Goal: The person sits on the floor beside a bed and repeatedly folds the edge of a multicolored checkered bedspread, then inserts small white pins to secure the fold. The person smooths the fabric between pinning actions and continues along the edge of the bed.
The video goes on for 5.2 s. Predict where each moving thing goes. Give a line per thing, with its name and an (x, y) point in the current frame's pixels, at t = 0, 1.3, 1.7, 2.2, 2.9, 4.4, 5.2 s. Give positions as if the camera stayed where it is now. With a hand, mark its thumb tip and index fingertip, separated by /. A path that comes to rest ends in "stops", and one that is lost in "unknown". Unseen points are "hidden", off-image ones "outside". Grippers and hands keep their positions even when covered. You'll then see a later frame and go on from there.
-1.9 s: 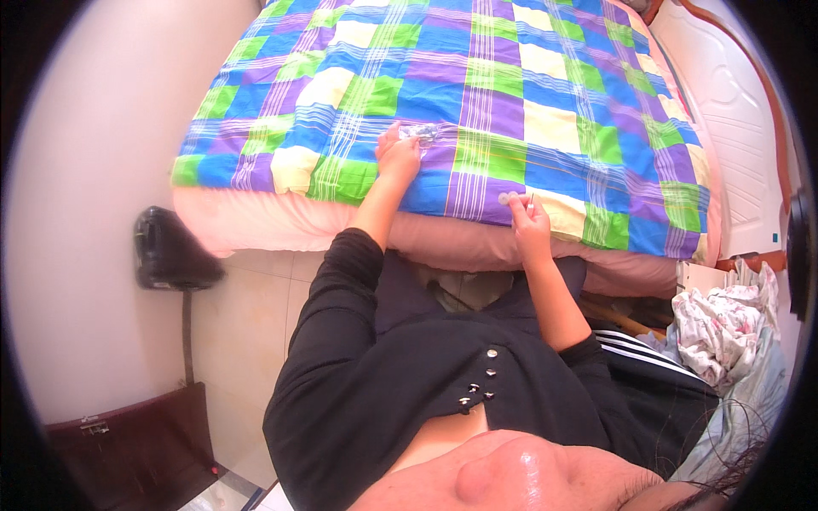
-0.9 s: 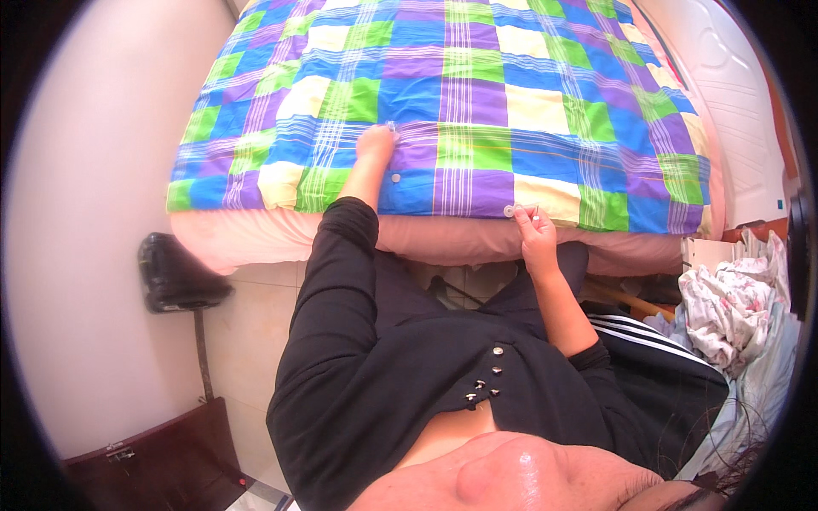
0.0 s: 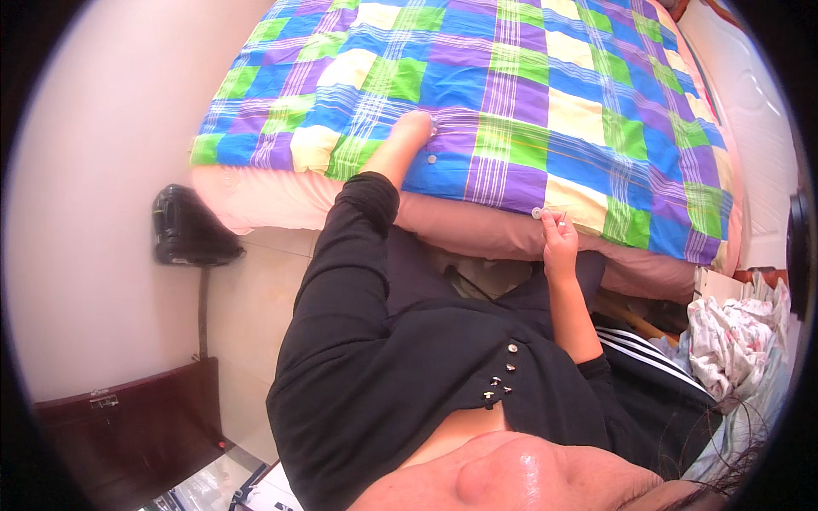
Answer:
small clear plastic bag of pins: (432, 125) (519, 149) (526, 159) (520, 155) (488, 144) (452, 121) (452, 121)
translucent round-headed quilt pin: (537, 213) hidden hidden hidden hidden (569, 260) (576, 260)
white-handled needle tool: (562, 222) hidden hidden hidden hidden (593, 266) (604, 270)
left hand: (433, 130)/(425, 128) (508, 152)/(510, 148) (515, 161)/(511, 155) (517, 164)/(517, 152) (430, 153)/(436, 158) (560, 258)/(557, 267) (573, 255)/(568, 262)
right hand: (546, 213)/(542, 217) (535, 146)/(529, 144) (536, 149)/(527, 145) (531, 153)/(524, 143) (510, 130)/(501, 133) (577, 261)/(572, 265) (584, 263)/(583, 260)

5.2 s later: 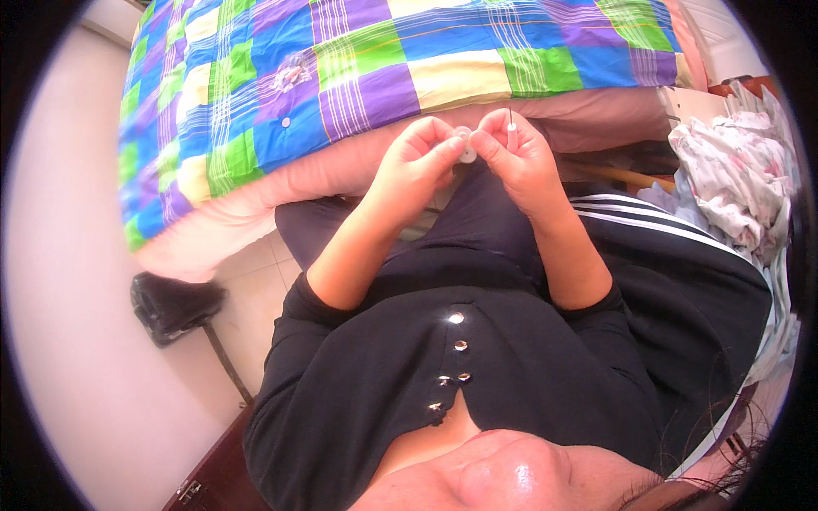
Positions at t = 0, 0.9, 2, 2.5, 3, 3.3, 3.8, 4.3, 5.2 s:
translucent round-headed quilt pin: (465, 139) (464, 135) (448, 126) (452, 134) (526, 117) (602, 87) (524, 26) (564, 65) (564, 73)
round translucent pin cap: (468, 155) (455, 137) (432, 130) (435, 139) (437, 139) hidden hidden hidden hidden
white-handled needle tool: (513, 133) (521, 145) (460, 147) (458, 148) (563, 151) hidden hidden hidden hidden
left hand: (457, 135)/(458, 145) (449, 136)/(454, 146) (426, 135)/(426, 138) (436, 147)/(428, 146) (433, 140)/(450, 136) (462, 123)/(469, 122) (491, 73)/(512, 69) (513, 85)/(517, 84) (509, 114)/(513, 105)
right hand: (476, 137)/(477, 134) (466, 150)/(468, 136) (460, 151)/(459, 127) (459, 155)/(456, 128) (533, 121)/(525, 113) (605, 92)/(597, 88) (527, 24)/(521, 26) (568, 66)/(561, 65) (561, 73)/(560, 77)

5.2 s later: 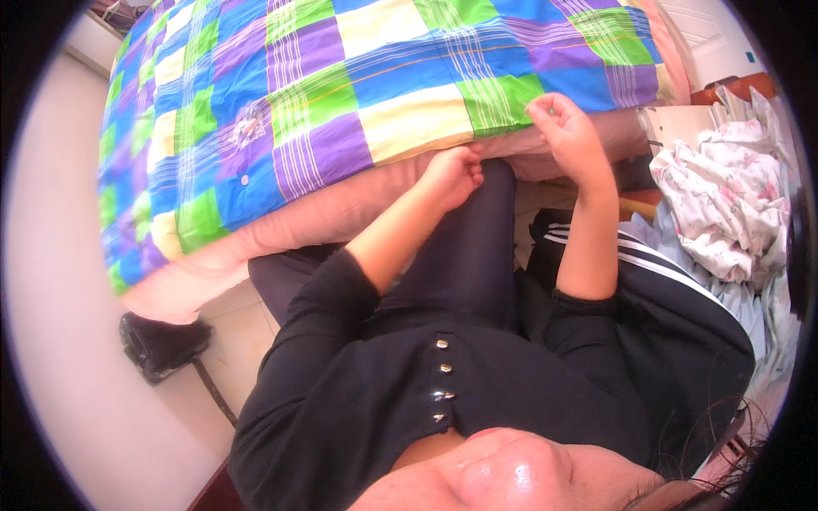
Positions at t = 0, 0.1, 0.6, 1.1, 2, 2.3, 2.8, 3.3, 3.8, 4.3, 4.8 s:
multicolored checkered bedspread: (343, 77) (342, 74) (346, 71) (362, 54) (348, 62) (344, 67) (333, 87) (347, 79) stops
translucent round-headed quilt pin: (530, 107) (516, 79) (491, 74) hidden hidden hidden (497, 74) (516, 70) (509, 69) (502, 68) (495, 67)
left hand: (475, 154)/(479, 141) (490, 136)/(489, 123) (483, 103)/(487, 98) (485, 104)/(486, 94) (498, 109)/(497, 94) (497, 112)/(497, 98) (502, 111)/(506, 106) (498, 119)/(501, 108) (500, 113)/(502, 100) (498, 111)/(499, 98) (494, 97)/(493, 89)
right hand: (527, 108)/(526, 111) (514, 84)/(511, 87) (487, 72)/(491, 76) (497, 78)/(494, 74) (499, 70)/(499, 70) (489, 79)/(488, 76) (507, 77)/(500, 73) (521, 70)/(523, 66) (506, 78)/(505, 76) (490, 88)/(487, 84) (512, 75)/(501, 54)

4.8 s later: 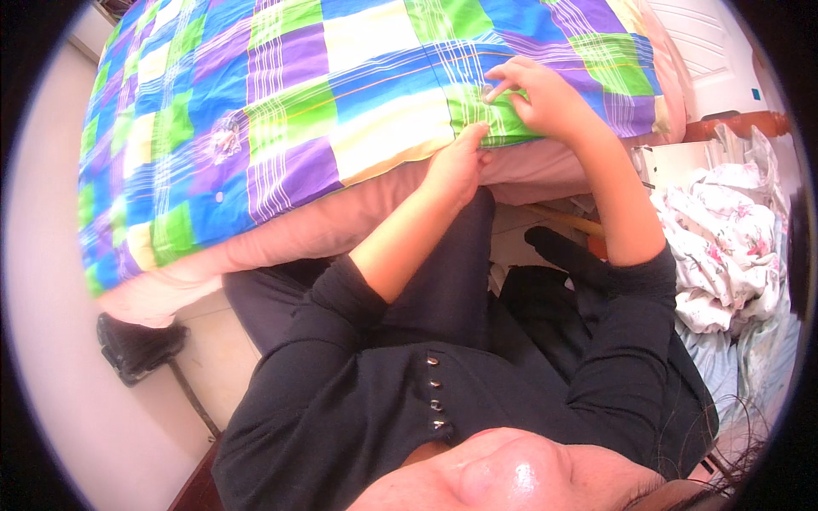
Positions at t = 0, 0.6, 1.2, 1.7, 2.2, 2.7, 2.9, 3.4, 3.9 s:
multicolored checkered bedspread: (332, 87) (327, 83) (314, 78) (322, 70) (314, 79) (317, 78) (315, 77) (308, 80) (309, 85)
left hand: (482, 125)/(482, 115) (467, 118)/(471, 118) (469, 101)/(460, 87) (464, 100)/(452, 91) (441, 92)/(453, 84) (439, 95)/(449, 86) (440, 93)/(448, 88) (440, 90)/(445, 89) (446, 107)/(447, 109)
right hand: (504, 102)/(495, 79) (484, 103)/(482, 84) (468, 87)/(465, 91) (472, 92)/(465, 98) (479, 100)/(469, 100) (486, 98)/(476, 94) (486, 98)/(476, 96) stops

